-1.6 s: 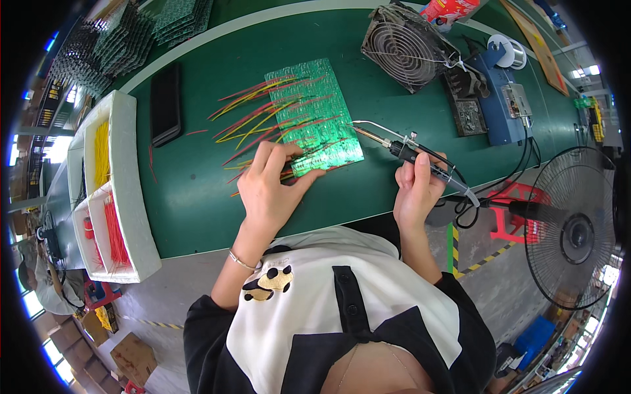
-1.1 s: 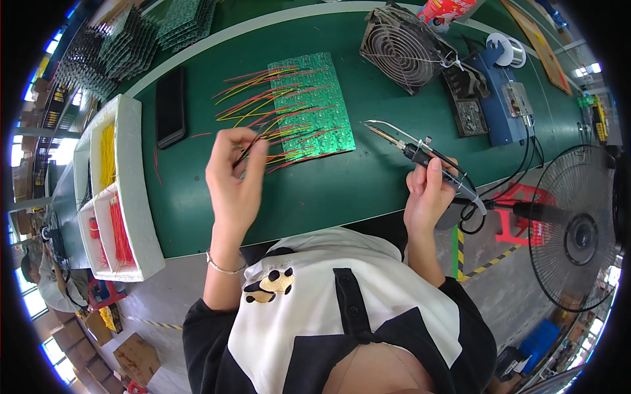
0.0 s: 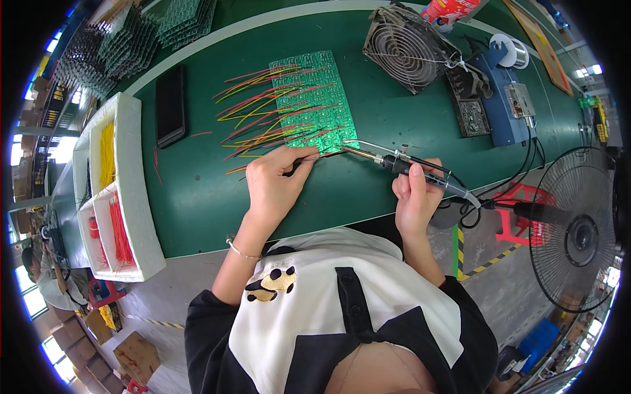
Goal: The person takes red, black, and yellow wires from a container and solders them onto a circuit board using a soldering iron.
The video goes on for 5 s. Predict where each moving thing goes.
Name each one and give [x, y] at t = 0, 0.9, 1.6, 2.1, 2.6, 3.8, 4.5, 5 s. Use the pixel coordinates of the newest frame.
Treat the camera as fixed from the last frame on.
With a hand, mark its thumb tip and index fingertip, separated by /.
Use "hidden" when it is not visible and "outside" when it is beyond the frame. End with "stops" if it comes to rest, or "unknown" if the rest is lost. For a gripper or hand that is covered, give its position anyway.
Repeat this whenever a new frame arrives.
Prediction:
soldering iron with solder feeder: [396, 164] [394, 166] [392, 168] [397, 165] [392, 165] [422, 155] stops
black wire: [308, 160] [307, 161] [307, 161] [308, 159] [307, 159] [292, 164] stops
left hand: [311, 157]/[311, 150] [311, 160]/[311, 152] [311, 160]/[311, 154] [310, 159]/[310, 151] [312, 159]/[310, 152] [248, 183]/[234, 170] [97, 146]/[89, 141] [102, 141]/[103, 143]
right hand: [414, 166]/[414, 165] [415, 168]/[412, 167] [410, 168]/[411, 170] [417, 164]/[418, 171] [414, 164]/[413, 168] [444, 158]/[433, 169] [434, 154]/[428, 154] [440, 157]/[430, 160]

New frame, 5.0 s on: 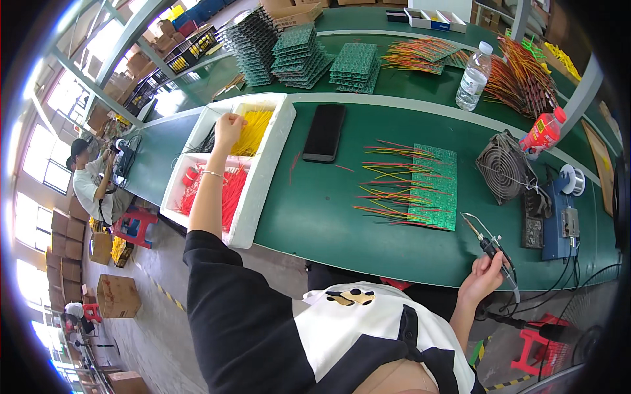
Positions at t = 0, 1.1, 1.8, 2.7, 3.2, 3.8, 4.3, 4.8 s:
soldering iron with solder feeder: [489, 247] [485, 246] [484, 245] [489, 244] [496, 189] [495, 193] [486, 203] [483, 202]
bunch of yellow wires: [240, 120] [240, 106] [229, 86] [435, 148] [413, 158] [419, 156] [423, 171] [422, 173]
left hand: [241, 118]/[240, 120] [254, 114]/[250, 113] [239, 94]/[236, 97] [434, 157]/[429, 155] [412, 167]/[409, 167] [410, 161]/[412, 161] [422, 178]/[417, 178] [420, 180]/[410, 182]
right hand: [502, 254]/[495, 255] [496, 253]/[492, 251] [497, 254]/[493, 251] [501, 253]/[497, 249] [507, 193]/[502, 191] [503, 196]/[502, 198] [498, 201]/[493, 206] [496, 200]/[493, 208]

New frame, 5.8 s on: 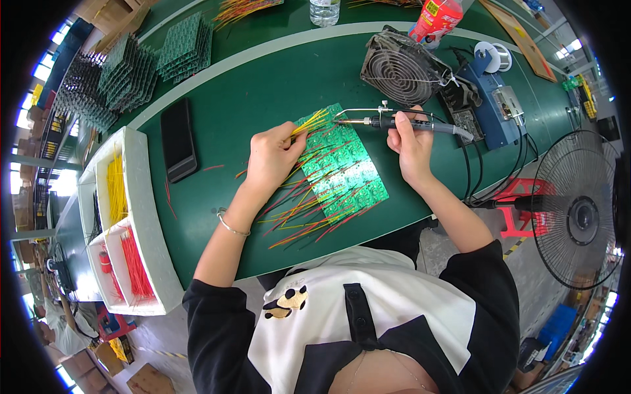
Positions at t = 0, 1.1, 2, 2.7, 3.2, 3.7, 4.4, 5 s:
soldering iron with solder feeder: [385, 122] [405, 123] [406, 130] [401, 148] [399, 149] stops
bunch of yellow wires: [303, 126] [228, 90] [310, 133] stops
left hand: [304, 132]/[290, 143] [230, 106]/[237, 104] [311, 144]/[306, 147] [305, 138]/[301, 139] [315, 144]/[309, 145] stops
right hand: [397, 114]/[400, 122] [421, 120]/[419, 125] [420, 131]/[416, 136] [418, 149]/[415, 152] [416, 149]/[414, 152] stops

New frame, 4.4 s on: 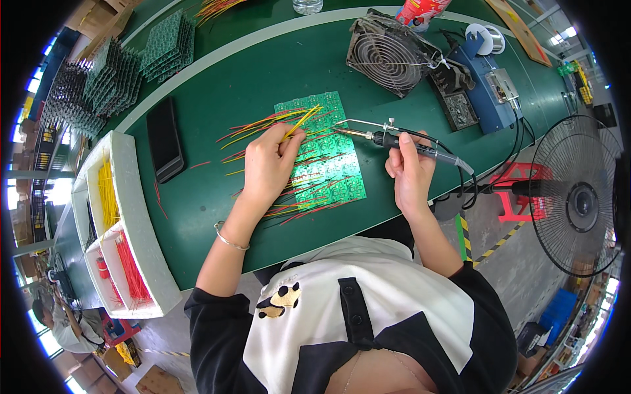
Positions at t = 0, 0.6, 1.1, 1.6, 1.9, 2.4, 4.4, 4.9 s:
soldering iron with solder feeder: [386, 139] [385, 138] [388, 136] [398, 133] [407, 141] [407, 143] hidden [386, 147]
bunch of yellow wires: [300, 122] [300, 123] [299, 122] [284, 116] [303, 141] [348, 199] hidden hidden
left hand: [300, 136]/[296, 136] [301, 137]/[296, 137] [300, 136]/[296, 136] [285, 131]/[276, 132] [304, 152]/[281, 152] [342, 205]/[323, 199] unknown
right hand: [405, 135]/[403, 140] [403, 133]/[402, 137] [408, 132]/[404, 138] [417, 133]/[411, 140] [428, 140]/[420, 148] [428, 144]/[419, 147] unknown

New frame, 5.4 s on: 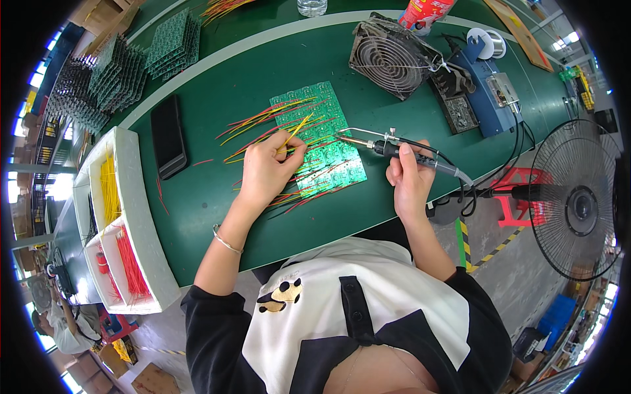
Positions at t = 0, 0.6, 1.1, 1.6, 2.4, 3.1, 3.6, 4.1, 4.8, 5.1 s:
soldering iron with solder feeder: [386, 148] [392, 148] [386, 147] [389, 146] [403, 151] [404, 161] stops
bunch of yellow wires: [297, 130] [296, 130] [298, 130] [297, 130] [238, 101] [307, 152] [299, 146] [270, 135] [330, 163] [323, 163]
left hand: [300, 151]/[295, 151] [301, 150]/[296, 150] [301, 149]/[296, 148] [300, 148]/[297, 146] [236, 121]/[233, 121] [301, 160]/[297, 162] [300, 153]/[297, 148] [267, 148]/[281, 142] [317, 166]/[315, 165] [311, 167]/[311, 169]
right hand: [406, 144]/[404, 149] [412, 145]/[410, 152] [407, 143]/[404, 148] [410, 143]/[407, 149] [425, 149]/[419, 158] [425, 159]/[420, 164] [420, 162]/[419, 168] stops

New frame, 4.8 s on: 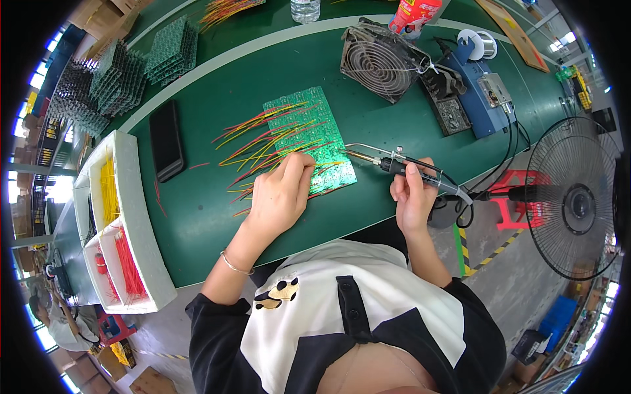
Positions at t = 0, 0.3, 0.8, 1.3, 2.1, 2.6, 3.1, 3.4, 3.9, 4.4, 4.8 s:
green circuit board panel: [311, 141] [311, 141] [311, 141] [311, 141] [311, 141] [311, 141] [311, 141] [311, 141] [309, 140] [305, 122] [303, 122]
bunch of yellow wires: [320, 165] [314, 165] [311, 167] [311, 166] [313, 167] [313, 166] [313, 165] [318, 177] [327, 196] [316, 150] [316, 153]
left hand: [309, 169]/[306, 167] [303, 170]/[302, 172] [299, 175]/[299, 175] [300, 175]/[298, 177] [300, 176]/[298, 178] [301, 176]/[299, 173] [300, 175]/[300, 172] [288, 169]/[285, 164] [316, 201]/[315, 199] [305, 167]/[309, 161] [307, 173]/[308, 169]

